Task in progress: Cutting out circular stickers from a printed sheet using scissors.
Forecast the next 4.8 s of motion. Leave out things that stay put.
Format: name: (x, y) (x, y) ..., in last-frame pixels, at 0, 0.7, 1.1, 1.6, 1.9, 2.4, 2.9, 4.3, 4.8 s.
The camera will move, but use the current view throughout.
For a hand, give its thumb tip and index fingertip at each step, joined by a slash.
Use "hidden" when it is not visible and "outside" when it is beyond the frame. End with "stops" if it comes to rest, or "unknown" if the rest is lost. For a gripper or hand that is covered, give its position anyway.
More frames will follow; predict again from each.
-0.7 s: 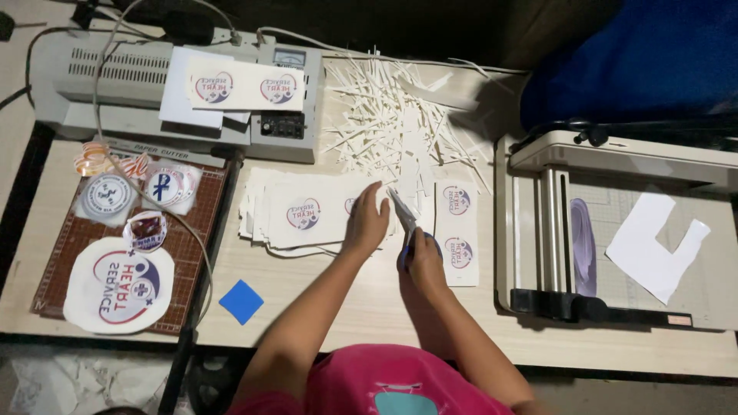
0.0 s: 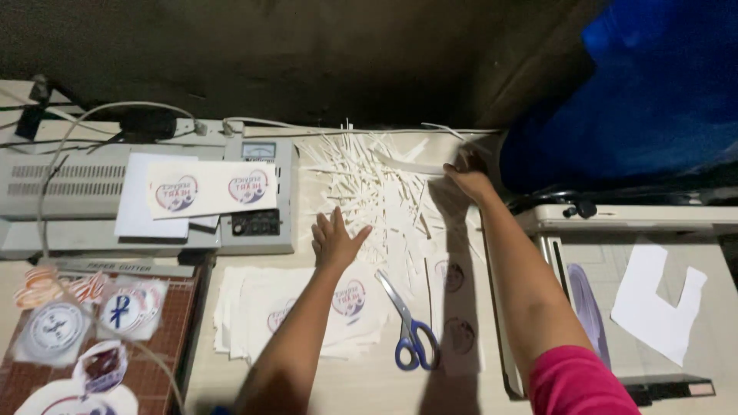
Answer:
bunch of white paper trimmings: (375, 194) (365, 182) (349, 187) (347, 190) (363, 194) (371, 206) (369, 209) (347, 208) (340, 210)
left hand: (370, 230)/(335, 207) (380, 207)/(341, 199) (364, 201)/(348, 201) (347, 217)/(339, 204) (358, 219)/(353, 208) (372, 203)/(368, 205) (385, 220)/(362, 199) (335, 213)/(327, 205) (341, 214)/(330, 204)
right hand: (444, 166)/(460, 148) (390, 182)/(400, 172) (358, 218)/(356, 204) (378, 280)/(394, 230) (380, 240)/(378, 224) (372, 212)/(372, 204) (367, 214)/(360, 205) (445, 157)/(464, 139) (367, 212)/(364, 197)

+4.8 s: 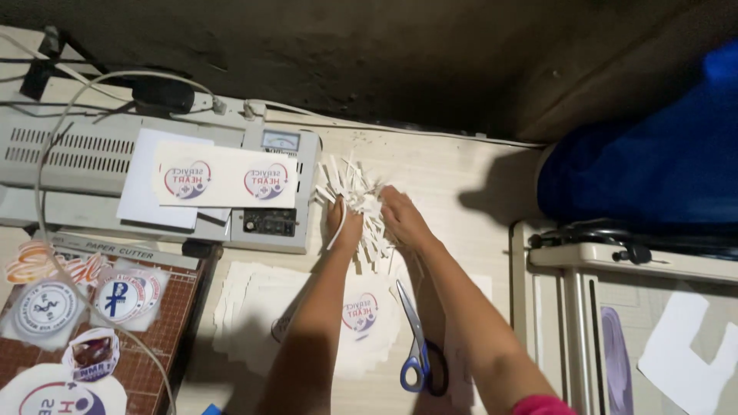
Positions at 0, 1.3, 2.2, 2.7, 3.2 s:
bunch of white paper trimmings: (357, 207) (353, 210) (361, 214) (379, 190) (377, 201)
left hand: (357, 211)/(346, 199) (362, 192)/(360, 196) (353, 177)/(365, 195) (394, 250)/(357, 200) (393, 199)/(384, 195)
right hand: (386, 213)/(383, 195) (355, 230)/(368, 194) (367, 192)/(363, 190) (401, 173)/(385, 170) (381, 180)/(369, 186)

